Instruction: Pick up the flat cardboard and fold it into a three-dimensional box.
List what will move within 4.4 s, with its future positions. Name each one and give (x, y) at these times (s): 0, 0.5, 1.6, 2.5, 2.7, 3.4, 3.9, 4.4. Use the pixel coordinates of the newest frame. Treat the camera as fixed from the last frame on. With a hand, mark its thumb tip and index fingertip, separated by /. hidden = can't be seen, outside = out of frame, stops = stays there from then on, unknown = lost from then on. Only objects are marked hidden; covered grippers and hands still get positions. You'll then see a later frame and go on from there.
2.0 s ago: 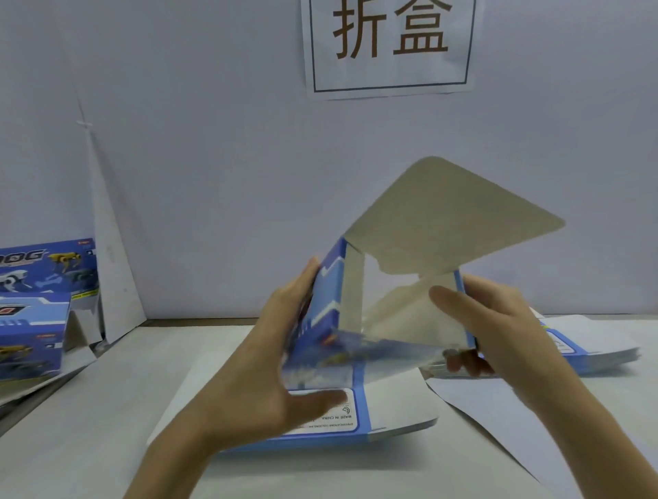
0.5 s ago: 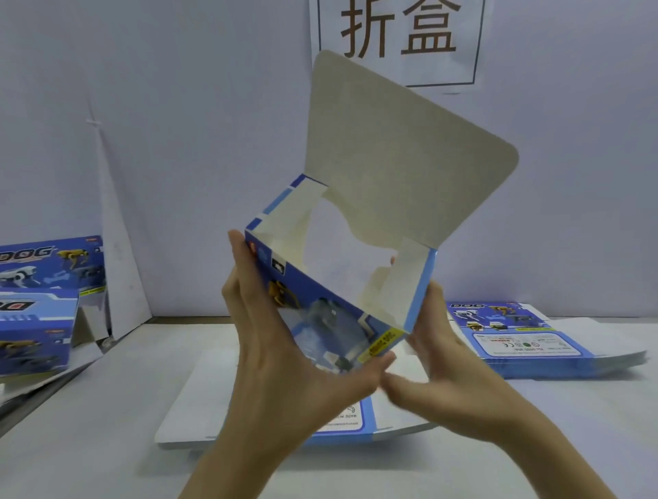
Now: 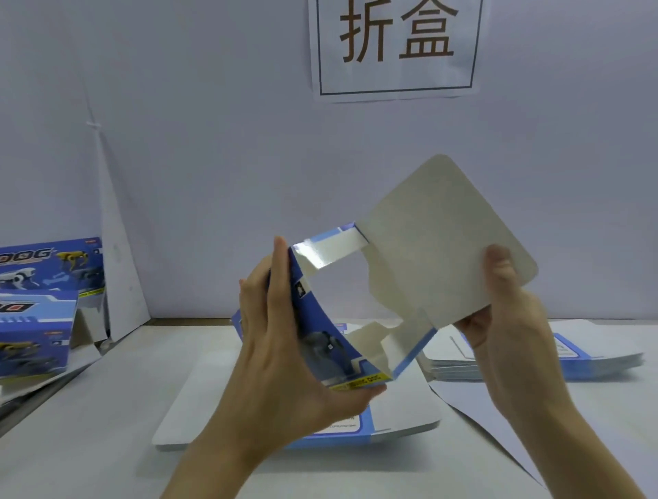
blue robot dog toy box: (344, 309) (337, 320) (317, 317) (316, 340) (316, 339) (299, 341) (304, 338) (296, 337)
left hand: (388, 383)/(289, 232) (382, 355)/(307, 222) (377, 379)/(319, 238) (382, 405)/(348, 259) (379, 399)/(344, 259) (384, 394)/(332, 256) (379, 394)/(321, 254) (366, 389)/(317, 252)
right hand: (489, 243)/(446, 255) (421, 288)/(394, 287) (470, 259)/(457, 232) (457, 266)/(440, 270) (452, 269)/(436, 272) (372, 317)/(361, 254) (342, 375)/(353, 264) (342, 374)/(357, 262)

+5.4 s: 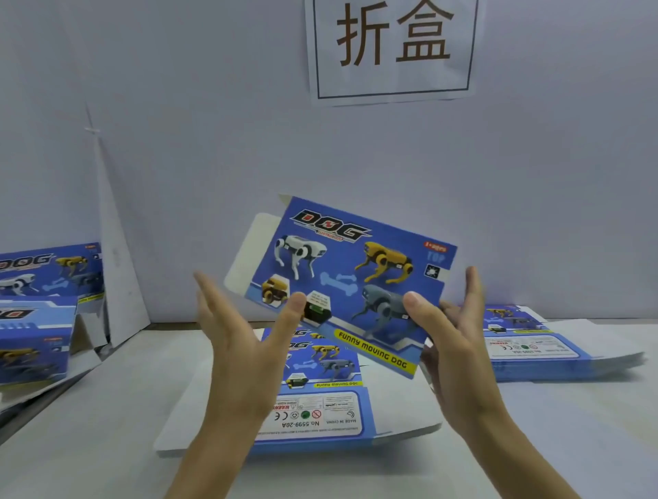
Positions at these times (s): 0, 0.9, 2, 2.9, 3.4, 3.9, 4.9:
blue robot dog toy box: (350, 283) (355, 369) (351, 357) (342, 359) (351, 353) (335, 351) (342, 346)
left hand: (307, 292)/(206, 253) (350, 345)/(316, 285) (341, 348)/(317, 296) (314, 339)/(280, 296) (320, 354)/(295, 313) (389, 385)/(303, 305) (382, 406)/(293, 311)
right hand: (406, 303)/(458, 254) (406, 309)/(391, 292) (395, 315)/(415, 262) (379, 333)/(386, 289) (398, 324)/(404, 282) (369, 329)/(368, 298) (398, 259)/(395, 266)

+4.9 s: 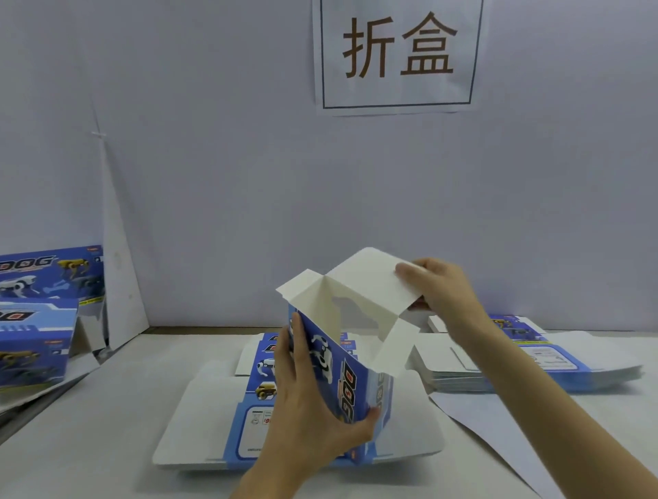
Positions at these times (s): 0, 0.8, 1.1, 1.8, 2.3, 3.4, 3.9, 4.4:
blue robot dog toy box: (344, 355) (342, 357) (340, 356) (351, 343) (339, 351) (335, 346) (351, 336) (362, 358)
left hand: (384, 416)/(297, 320) (381, 404)/(290, 320) (381, 401)/(289, 321) (339, 373)/(304, 323) (320, 374)/(318, 370) (308, 377)/(312, 377) (323, 401)/(316, 352) (322, 332)/(286, 312)
right hand: (401, 269)/(397, 276) (368, 241)/(348, 225) (341, 239)/(330, 235) (348, 413)/(368, 341) (357, 402)/(374, 342) (363, 402)/(375, 347) (367, 402)/(369, 364) (375, 382)/(375, 380)

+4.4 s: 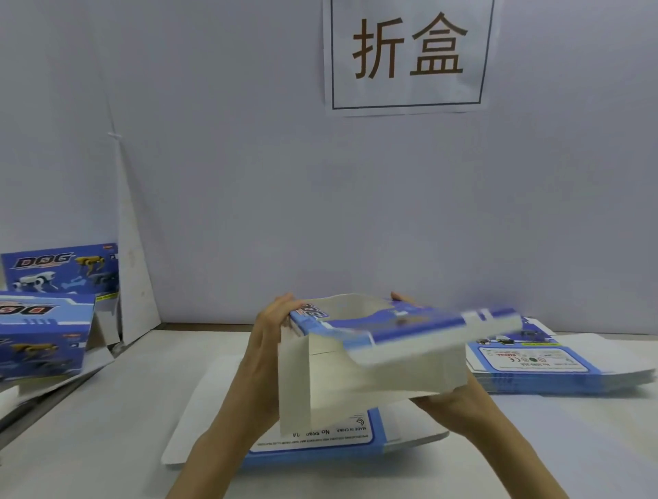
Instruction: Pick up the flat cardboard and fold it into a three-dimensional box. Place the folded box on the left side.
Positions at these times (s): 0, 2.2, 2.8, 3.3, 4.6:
blue robot dog toy box: (311, 406) (311, 406) (312, 407) (308, 406) (353, 283)
left hand: (331, 329)/(295, 309) (322, 459)/(330, 375) (326, 465)/(335, 409) outside/(320, 455) (326, 288)/(320, 277)
right hand: (382, 379)/(383, 377) (332, 398)/(317, 380) (351, 405)/(340, 395) (348, 406)/(340, 392) (400, 275)/(478, 199)

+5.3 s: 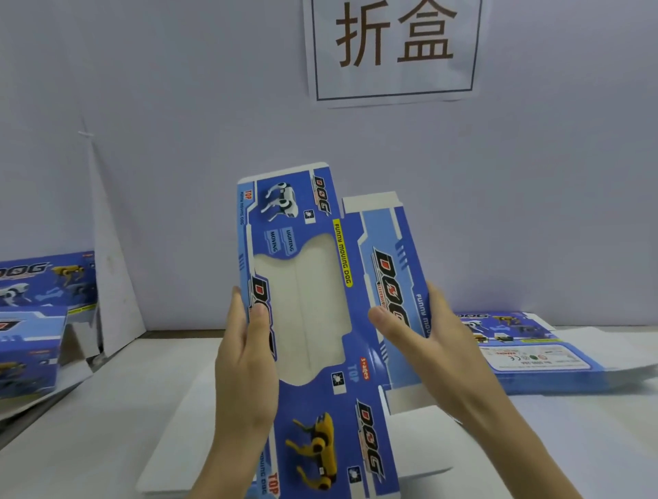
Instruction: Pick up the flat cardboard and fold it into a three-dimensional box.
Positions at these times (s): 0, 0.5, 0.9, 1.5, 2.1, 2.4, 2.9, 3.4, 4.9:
blue robot dog toy box: (324, 319) (325, 322) (345, 310) (367, 320) (366, 342) (376, 342) (370, 342) (371, 332) (370, 305)
left hand: (257, 304)/(247, 273) (292, 309)/(275, 270) (294, 337)/(329, 302) (309, 334)/(303, 314) (298, 329)/(303, 321) (326, 340)/(316, 323) (311, 341)/(302, 319) (299, 322)/(284, 290) (346, 383)/(316, 281)
right hand: (370, 309)/(393, 279) (357, 334)/(357, 316) (400, 346)/(371, 329) (401, 319)/(386, 318) (414, 314)/(395, 302) (422, 305)/(404, 295) (400, 335)/(391, 304) (409, 327)/(393, 309) (500, 260)/(392, 271)

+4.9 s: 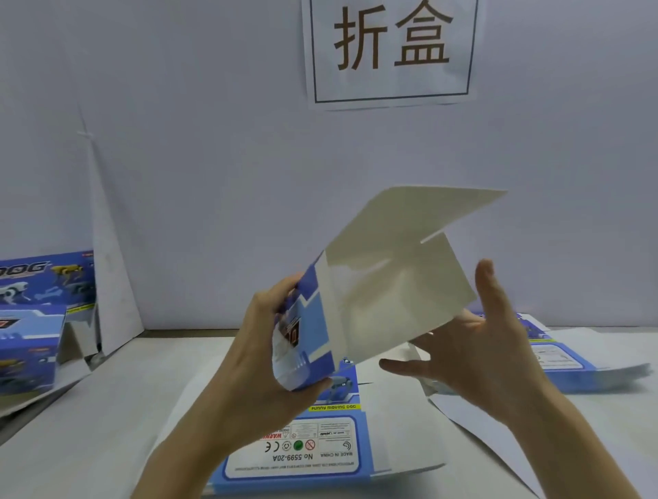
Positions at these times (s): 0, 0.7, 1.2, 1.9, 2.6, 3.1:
blue robot dog toy box: (365, 303) (385, 322) (354, 325) (358, 324) (364, 327) (334, 335)
left hand: (341, 380)/(313, 280) (354, 394)/(327, 300) (368, 388)/(322, 270) (347, 391)/(317, 290) (321, 311)/(333, 289) (268, 326)/(287, 337)
right hand: (489, 260)/(386, 271) (461, 283)/(400, 279) (415, 301)/(420, 325) (392, 310)/(386, 335) (417, 320)/(417, 353) (393, 315)/(402, 349)

